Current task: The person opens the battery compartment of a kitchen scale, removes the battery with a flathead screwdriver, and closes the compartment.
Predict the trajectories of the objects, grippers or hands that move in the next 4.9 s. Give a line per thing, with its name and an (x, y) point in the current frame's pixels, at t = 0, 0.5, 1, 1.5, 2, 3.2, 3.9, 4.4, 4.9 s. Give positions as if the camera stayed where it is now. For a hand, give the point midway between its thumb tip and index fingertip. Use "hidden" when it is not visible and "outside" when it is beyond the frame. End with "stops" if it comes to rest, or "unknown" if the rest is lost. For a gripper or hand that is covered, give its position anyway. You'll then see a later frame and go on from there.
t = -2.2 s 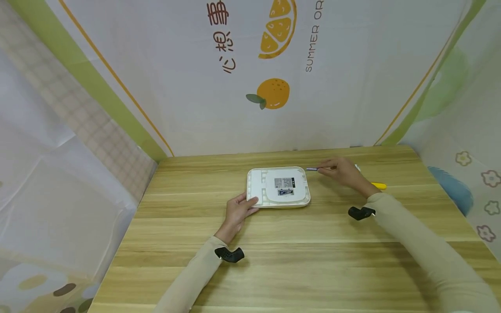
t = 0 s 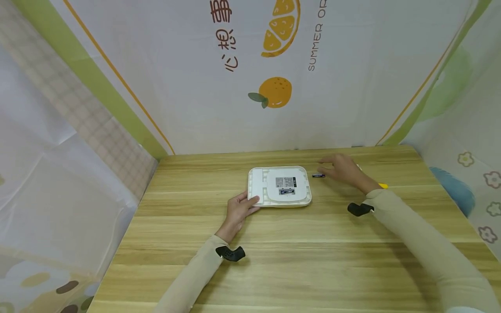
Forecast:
small dark blue battery: (287, 191) (287, 191) (284, 192) (284, 191) (301, 174) (317, 182) stops
right hand: (314, 167) (282, 186) (281, 193) (280, 192) (296, 177) (314, 183) (315, 179) (344, 154) (356, 166)

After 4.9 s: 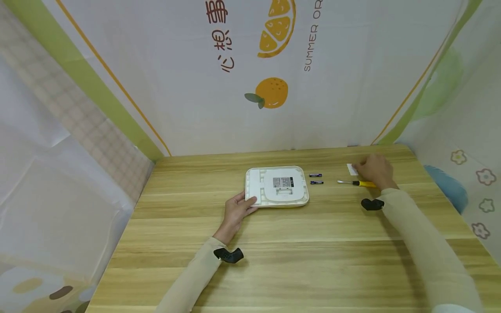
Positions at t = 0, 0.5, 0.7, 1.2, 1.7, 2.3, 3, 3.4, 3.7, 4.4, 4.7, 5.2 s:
white battery compartment cover: (352, 170) (354, 169) (354, 166) (359, 159) (355, 155) (335, 156) (297, 173) (283, 185) (281, 189) stops
right hand: (352, 165) (356, 172) (359, 169) (360, 155) (354, 154) (334, 154) (297, 172) (284, 187) (281, 193) stops

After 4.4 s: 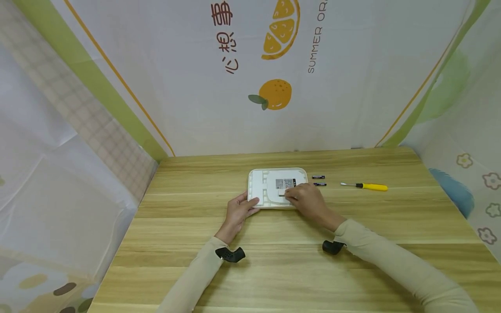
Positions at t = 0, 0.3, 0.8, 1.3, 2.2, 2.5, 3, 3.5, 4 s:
white and yellow kitchen scale: (279, 188) (279, 188) (279, 188) (279, 188) (279, 188) (279, 188) (280, 188) (281, 185) (281, 177)
right hand: (282, 197) (282, 197) (285, 197) (284, 198) (304, 184) (305, 194) (302, 199) (305, 199) (306, 190)

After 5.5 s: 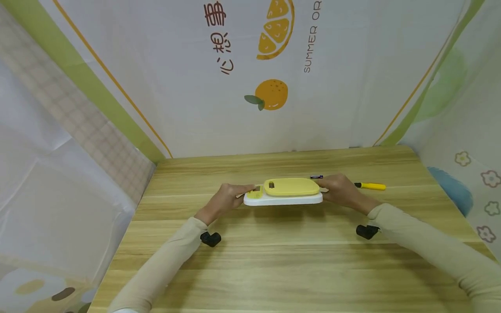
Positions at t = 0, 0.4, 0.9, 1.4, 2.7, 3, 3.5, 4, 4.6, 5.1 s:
white and yellow kitchen scale: (283, 192) (283, 198) (283, 200) (283, 202) (281, 205) stops
left hand: (248, 193) (250, 196) (250, 200) (250, 200) (251, 202) (251, 202) (249, 193) (251, 198) (249, 203) (250, 217)
right hand: (306, 190) (310, 191) (309, 189) (309, 191) (309, 193) (310, 195) (312, 214) (305, 228) (308, 220) (306, 199)

